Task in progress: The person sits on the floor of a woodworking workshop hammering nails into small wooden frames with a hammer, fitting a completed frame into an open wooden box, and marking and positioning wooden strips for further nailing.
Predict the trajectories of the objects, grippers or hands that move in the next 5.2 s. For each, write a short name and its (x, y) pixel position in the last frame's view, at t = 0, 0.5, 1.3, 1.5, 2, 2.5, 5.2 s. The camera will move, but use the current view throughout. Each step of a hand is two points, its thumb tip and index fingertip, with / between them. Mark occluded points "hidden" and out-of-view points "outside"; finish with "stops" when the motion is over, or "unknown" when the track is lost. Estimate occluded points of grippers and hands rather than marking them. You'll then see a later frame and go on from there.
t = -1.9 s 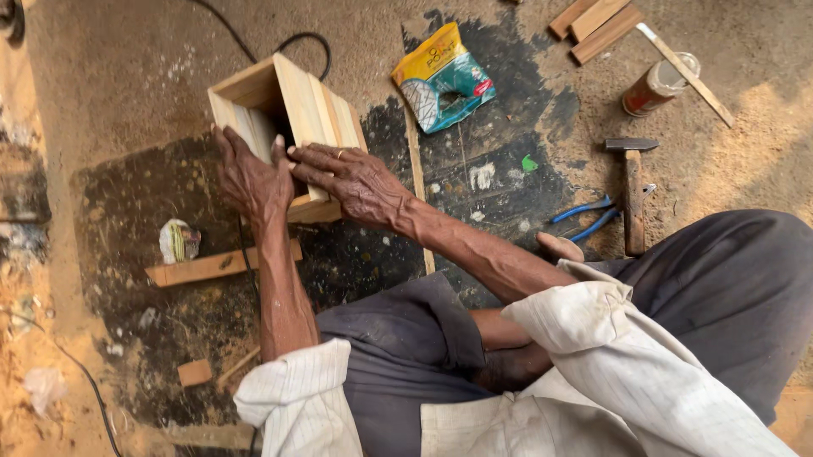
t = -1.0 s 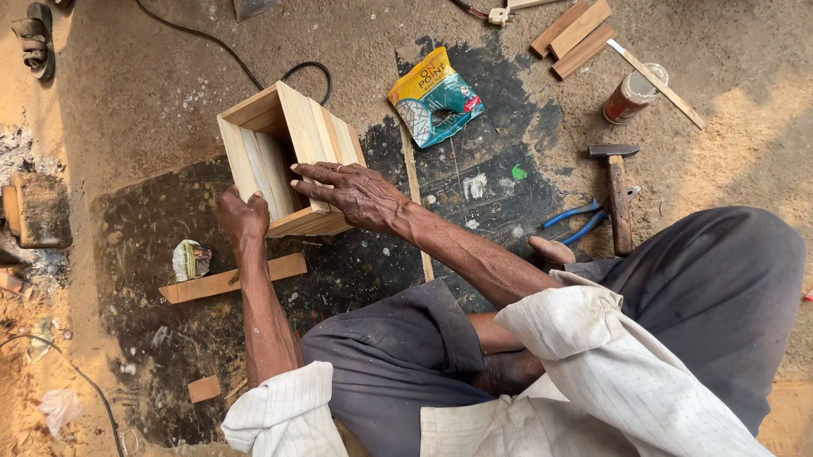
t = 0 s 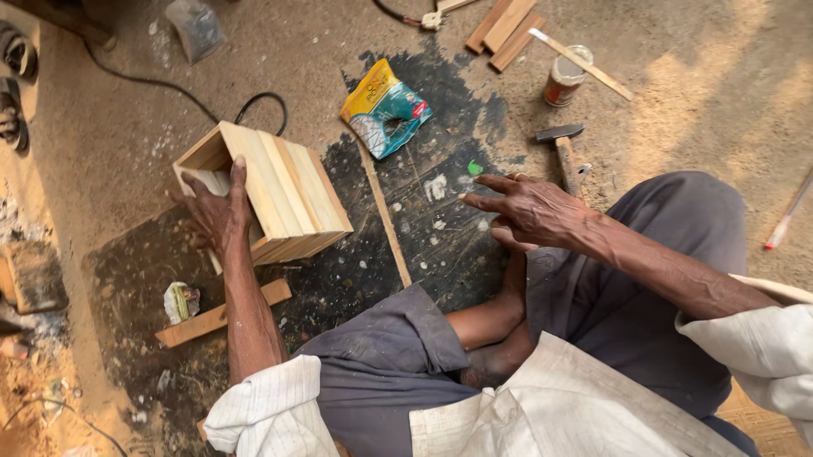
left hand: (240, 165)/(182, 175) (242, 168)/(195, 174) outside/(605, 339) (639, 455)/(657, 332) (670, 421)/(686, 377) (513, 275)/(504, 268) (511, 271)/(506, 281)
right hand: (494, 228)/(461, 195) (520, 203)/(497, 171) (535, 194)/(521, 169) (541, 192)/(526, 167) (531, 195)/(526, 170) (531, 202)/(523, 174) unknown

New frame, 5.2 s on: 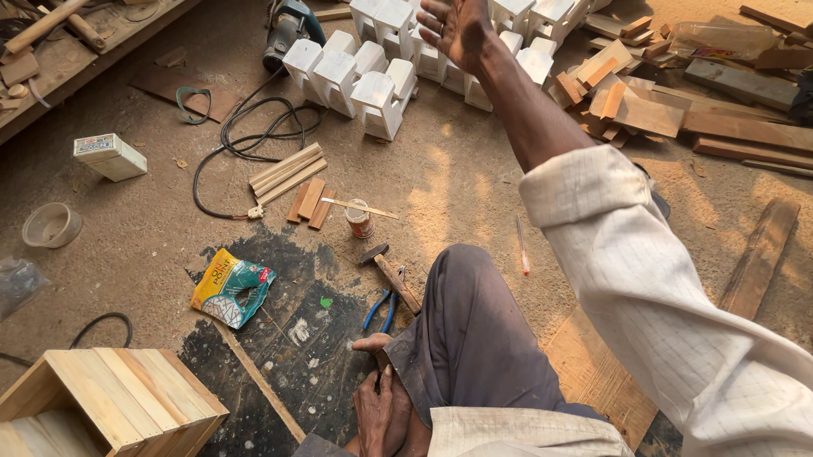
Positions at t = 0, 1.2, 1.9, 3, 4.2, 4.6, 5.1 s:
bunch of short wooden strips: (307, 198) (307, 198) (307, 198) (297, 166) (316, 200) (318, 193) (316, 192)
left hand: (387, 367)/(390, 380) (394, 383)/(376, 377) (298, 277)/(288, 265) (289, 179)/(275, 165) (315, 221)/(294, 204) (314, 225)/(304, 196) (311, 221)/(302, 196)

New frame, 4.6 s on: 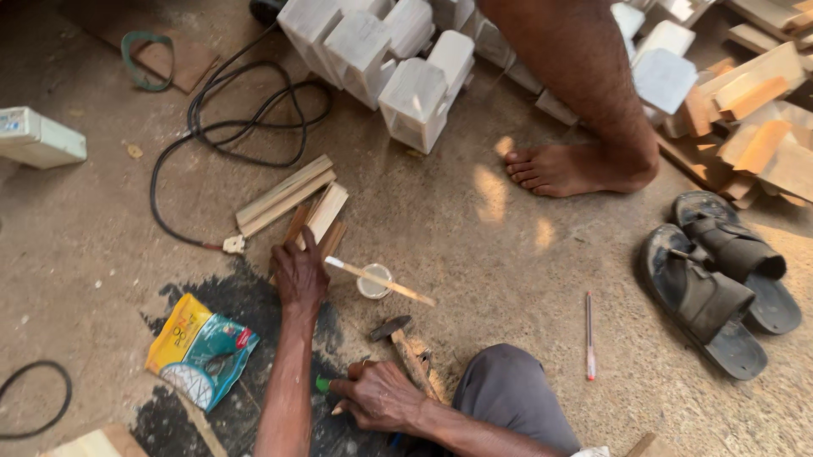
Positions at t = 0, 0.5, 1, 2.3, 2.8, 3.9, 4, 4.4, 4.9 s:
bunch of short wooden strips: (320, 218) (318, 217) (308, 235) (300, 304) (314, 382) outside outside outside outside
left hand: (313, 265)/(301, 227) (309, 260)/(298, 229) (315, 270)/(291, 242) (317, 327)/(274, 318) (329, 422)/(287, 400) outside outside outside outside
right hand: (347, 405)/(330, 386) (343, 400)/(333, 383) (406, 221)/(403, 187) (398, 378)/(391, 353) (394, 389)/(381, 361) (446, 431)/(431, 400) (436, 435)/(424, 402) (413, 408)/(402, 380) (410, 390)/(397, 373)

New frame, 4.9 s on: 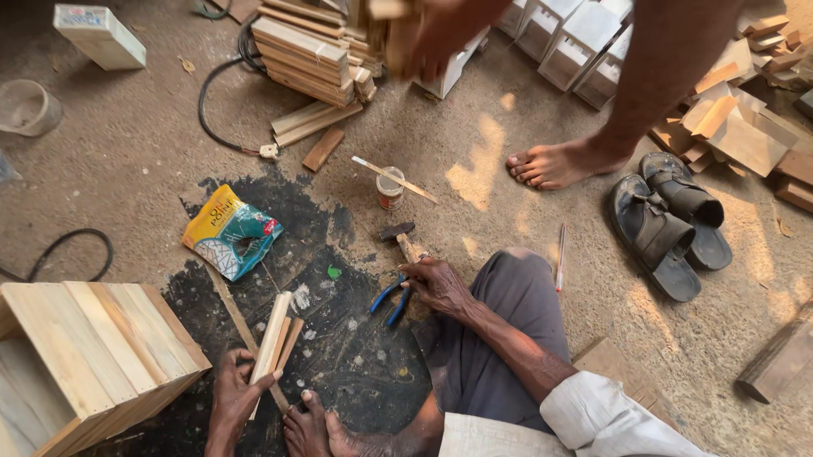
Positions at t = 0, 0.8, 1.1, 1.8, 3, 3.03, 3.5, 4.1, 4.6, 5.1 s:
bunch of short wooden strips: (274, 345) (291, 319) (290, 317) (287, 316) (279, 315) (276, 315) (292, 312) (290, 316) (316, 333) (319, 317)
hammer with wooden handle: (409, 251) (412, 253) (416, 252) (412, 256) (427, 253) (426, 257) (385, 333) (383, 328) (390, 332) (390, 332)
left hand: (277, 374)/(251, 354) (292, 349)/(269, 322) (287, 344)/(268, 322) (286, 345)/(263, 321) (271, 348)/(249, 329) (271, 347)/(247, 328) (285, 346)/(269, 321) (290, 344)/(269, 321) (324, 348)/(309, 325) (331, 356)/(297, 330)
right hand: (409, 282)/(400, 266) (409, 293)/(407, 257) (422, 289)/(412, 250) (409, 293)/(404, 246) (432, 276)/(422, 238) (431, 280)/(421, 242) (410, 356)/(376, 329) (399, 347)/(373, 315) (345, 318)/(316, 303) (351, 307)/(325, 277)

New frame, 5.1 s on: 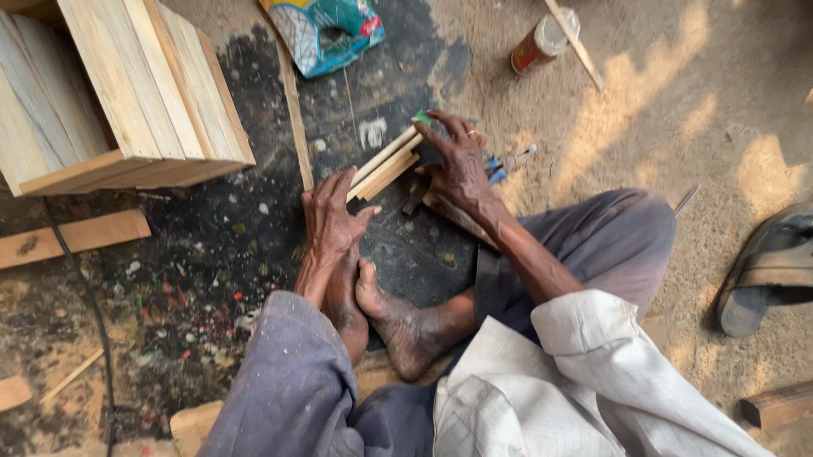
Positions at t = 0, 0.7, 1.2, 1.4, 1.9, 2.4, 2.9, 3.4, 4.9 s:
bunch of short wooden strips: (384, 168) (375, 178) (368, 176) (366, 176) (372, 170) (373, 170) (371, 164) (324, 164) (357, 179)
clear pen with red end: (685, 201) (702, 184) (715, 172) (720, 167) (434, 110) (451, 107) (474, 127) (452, 127) (408, 169)
left hand: (376, 212)/(353, 170) (361, 206)/(347, 180) (354, 209)/(337, 174) (359, 212)/(316, 172) (361, 224)/(292, 196) (363, 222)/(298, 189) (375, 182)/(359, 154) (317, 161)/(331, 155) (361, 197)/(342, 151)
right hand: (421, 172)/(410, 126) (650, 168)/(668, 147) (669, 234)/(688, 216) (673, 201)/(672, 185) (447, 144)/(428, 124) (451, 144)/(437, 120) (460, 140)/(463, 121) (454, 163)/(440, 144) (381, 171)/(383, 167)

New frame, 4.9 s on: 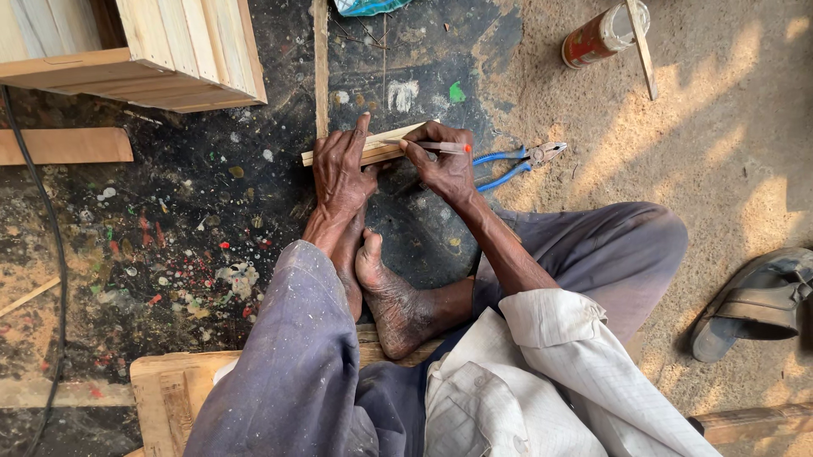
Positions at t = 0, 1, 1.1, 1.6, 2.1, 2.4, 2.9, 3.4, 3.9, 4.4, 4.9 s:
bunch of short wooden strips: (375, 146) (377, 146) (378, 145) (375, 145) (377, 143) (376, 144) (377, 144) (378, 143) (268, 140) (268, 146) (268, 156)
hammer with wooden handle: (480, 211) (480, 211) (480, 211) (480, 211) (480, 211) (480, 211) (480, 211) (480, 211) (480, 211) (465, 196) (463, 192)
clear pen with red end: (432, 146) (442, 147) (446, 151) (427, 153) (441, 156) (433, 159) (427, 167) (460, 166) (402, 231) (399, 239) (399, 239)
left hand: (373, 165)/(363, 112) (373, 166)/(370, 128) (373, 166)/(371, 128) (372, 166)/(370, 127) (375, 163)/(370, 127) (374, 166)/(370, 129) (376, 164)/(370, 128) (377, 164)/(370, 129) (279, 164)/(251, 134) (260, 154)/(252, 135) (347, 145)/(339, 121)
right hand: (403, 142)/(406, 138) (416, 143)/(410, 134) (420, 141)/(414, 132) (406, 149)/(398, 140) (417, 152)/(411, 141) (409, 156)/(403, 146) (410, 163)/(406, 154) (433, 163)/(429, 157) (415, 251)/(390, 228) (462, 212)/(447, 171) (461, 212)/(452, 174)

